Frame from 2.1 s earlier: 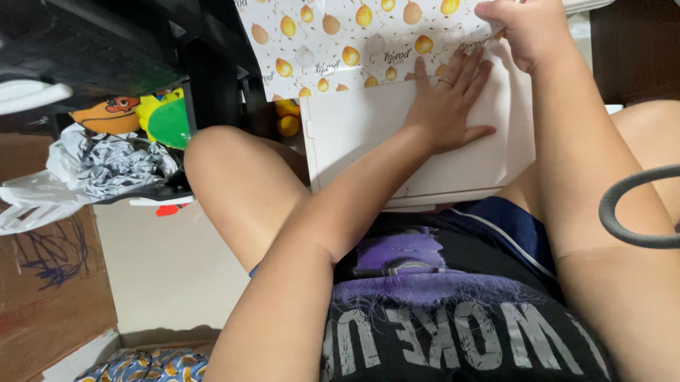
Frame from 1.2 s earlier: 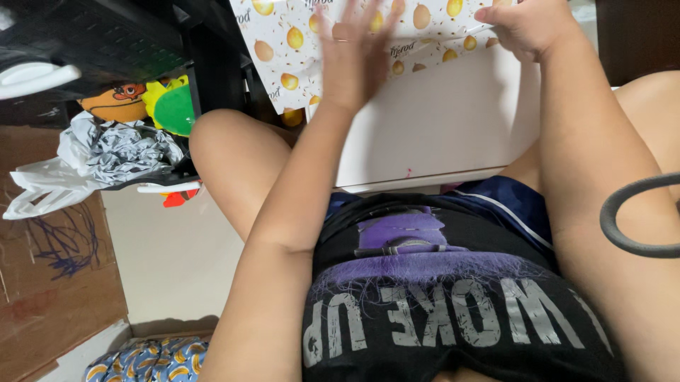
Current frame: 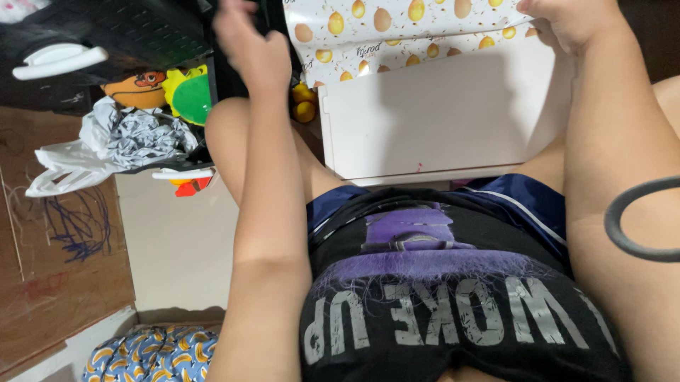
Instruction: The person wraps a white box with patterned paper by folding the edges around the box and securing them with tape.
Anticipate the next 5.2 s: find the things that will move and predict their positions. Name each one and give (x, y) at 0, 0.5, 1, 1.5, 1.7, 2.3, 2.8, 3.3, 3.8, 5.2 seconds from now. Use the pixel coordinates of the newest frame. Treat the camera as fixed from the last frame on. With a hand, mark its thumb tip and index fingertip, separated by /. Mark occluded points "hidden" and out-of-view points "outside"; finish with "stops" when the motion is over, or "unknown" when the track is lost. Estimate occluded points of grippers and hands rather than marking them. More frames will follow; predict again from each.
balloon-patterned wrapping paper: (409, 32) (402, 33) (391, 30) (382, 22) (373, 22) (368, 27) (367, 25) (364, 24) (367, 29) (366, 30)
left hand: (290, 36)/outside (449, 56)/(465, 28) (450, 45)/(458, 14) (412, 40)/(419, 32) (405, 40)/(409, 28) (411, 45)/(407, 34) (433, 36)/(441, 18) (430, 36)/(440, 19) (430, 38)/(440, 19) (433, 45)/(442, 27)
right hand: (523, 5)/(540, 7) (516, 13)/(526, 15) (519, 17)/(511, 5) (479, 32)/(485, 33) (466, 31)/(475, 31) (468, 29)/(474, 25) (482, 27)/(485, 27) (501, 21)/(505, 18) (476, 28)/(471, 26) (487, 27)/(490, 28)

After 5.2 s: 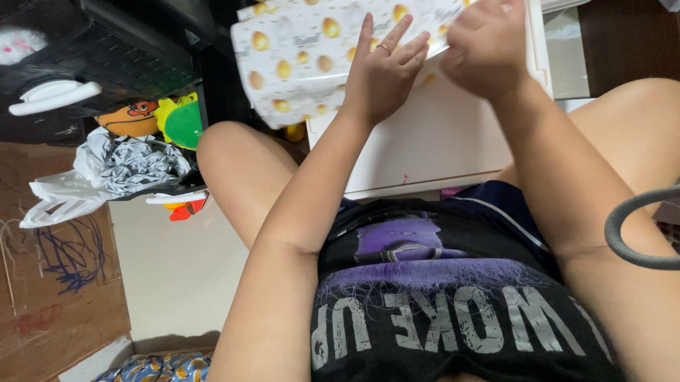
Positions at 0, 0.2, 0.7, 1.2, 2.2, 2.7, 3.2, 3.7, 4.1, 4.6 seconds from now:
balloon-patterned wrapping paper: (348, 51) (387, 48) (353, 54) (347, 59) (364, 54) (373, 41) (375, 43) (377, 42) (377, 42) (366, 45)
left hand: (413, 63)/(421, 47) (400, 59)/(405, 43) (430, 54)/(431, 49) (420, 59)/(421, 54) (307, 58)/(299, 48) (300, 93)/(253, 31) (299, 79)/(282, 44) (298, 82)/(290, 54) (298, 83)/(288, 57) (386, 75)/(386, 59)
right hand: (463, 46)/(466, 47) (497, 36)/(494, 35) (475, 48)/(471, 48) (494, 36)/(492, 26) (449, 49)/(449, 54) (474, 45)/(472, 46) (452, 54)/(454, 55) (446, 52)/(446, 50) (441, 55)/(439, 53) (416, 65)/(418, 70)

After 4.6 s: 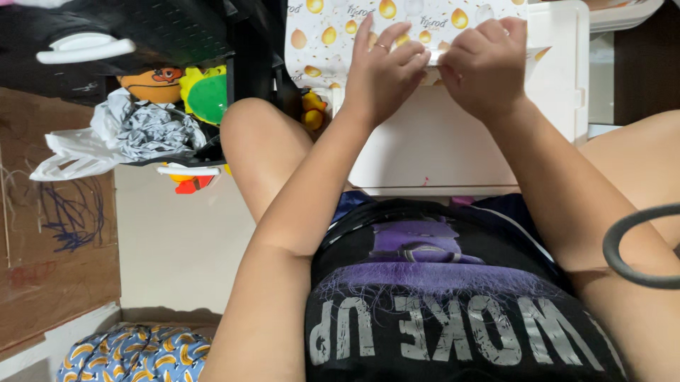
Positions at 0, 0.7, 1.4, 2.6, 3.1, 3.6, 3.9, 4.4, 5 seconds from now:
balloon-patterned wrapping paper: (404, 38) (434, 34) (457, 31) (410, 33) (439, 35) (454, 40) (455, 45) (464, 40) (461, 48)
left hand: (419, 72)/(422, 56) (381, 54)/(382, 49) (406, 74)/(408, 70) (346, 62)/(347, 63) (378, 69)/(379, 67) (408, 73)/(400, 73) (385, 74)/(380, 71) (300, 56)/(296, 56) (350, 78)/(346, 79)
right hand: (451, 66)/(453, 70) (493, 47)/(492, 53) (424, 69)/(428, 71) (582, 36)/(578, 30) (432, 63)/(437, 64) (423, 72)/(430, 76) (428, 70)/(432, 73) (466, 57)/(466, 63) (431, 69)/(439, 77)

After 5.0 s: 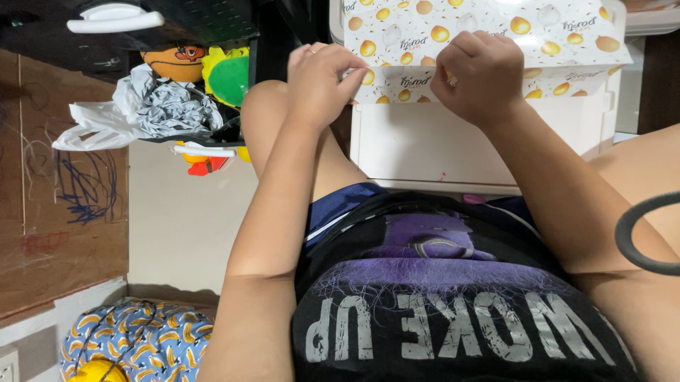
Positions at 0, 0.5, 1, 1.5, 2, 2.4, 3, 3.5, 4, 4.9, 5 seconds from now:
balloon-patterned wrapping paper: (478, 45) (478, 44) (479, 43) (452, 49) (432, 52) (448, 50) (455, 42) (456, 51) (463, 54) (447, 58) (442, 55)
left hand: (362, 71)/(359, 72) (344, 66)/(338, 72) (370, 80)/(372, 72) (399, 82)/(403, 81) (381, 70)/(383, 72) (388, 70)/(392, 72) (409, 73)/(412, 72) (410, 110)/(416, 87) (438, 137)/(431, 83) (425, 145)/(421, 92) (425, 143)/(421, 92)
right hand: (446, 65)/(454, 73) (447, 69)/(453, 74) (445, 75)/(453, 81) (457, 75)/(464, 81) (578, 61)/(580, 59) (639, 34)/(642, 23) (479, 66)/(483, 69) (478, 91)/(477, 86) (454, 121)/(460, 80) (464, 111)/(489, 67) (493, 98)/(529, 55)

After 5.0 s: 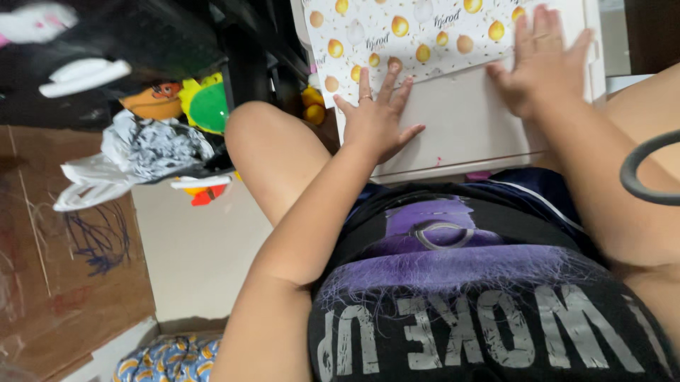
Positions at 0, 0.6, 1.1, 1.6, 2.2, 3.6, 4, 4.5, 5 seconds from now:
balloon-patterned wrapping paper: (425, 37) (424, 66) (418, 63) (385, 52) (430, 40) (449, 30) (435, 16) (444, 1) (434, 5)
left hand: (422, 130)/(409, 79) (388, 100)/(350, 57) (378, 57)/(371, 21) (415, 113)/(419, 63) (377, 97)/(408, 93) (338, 71)/(309, 47) (312, 54)/(299, 36) (308, 50)/(289, 9) (314, 42)/(298, 18)
right hand: (485, 72)/(516, 20) (418, 174)/(409, 147) (484, 49)/(491, 32) (448, 62)/(451, 51) (552, 5)/outside outside outside outside outside

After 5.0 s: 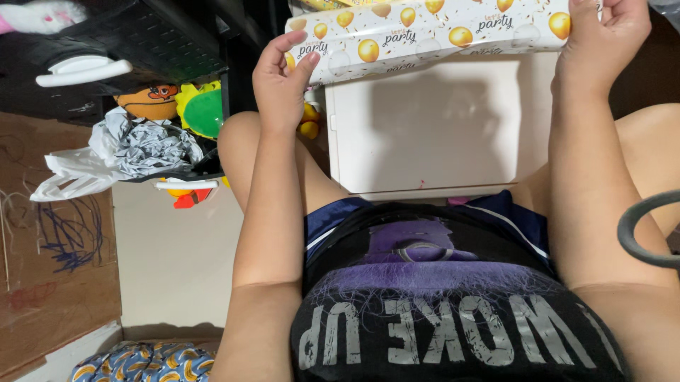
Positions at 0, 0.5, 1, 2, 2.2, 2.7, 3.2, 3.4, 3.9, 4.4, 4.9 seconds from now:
balloon-patterned wrapping paper: (430, 34) (421, 33) (420, 41) (407, 64) (402, 66) (400, 68) (399, 67) (402, 66) (397, 65) (389, 65) (383, 65)
left hand: (316, 58)/(303, 35) (302, 48)/(299, 46) (324, 69)/(305, 27) (439, 142)/(440, 91) (442, 144)/(439, 93) (442, 146)/(436, 94) (446, 143)/(437, 92) (447, 145)/(437, 94) (463, 135)/(456, 78) (464, 138)/(458, 81) (470, 142)/(460, 81)
right hand: outside/(589, 0) (551, 19)/(555, 5) (525, 42)/(534, 23) (497, 65)/(507, 58) (502, 53)/(507, 47) (494, 59)/(495, 42) (489, 77)/(492, 65) (488, 77)/(492, 64) (489, 69)/(491, 62) (492, 51)/(494, 47) (488, 47)/(489, 53)

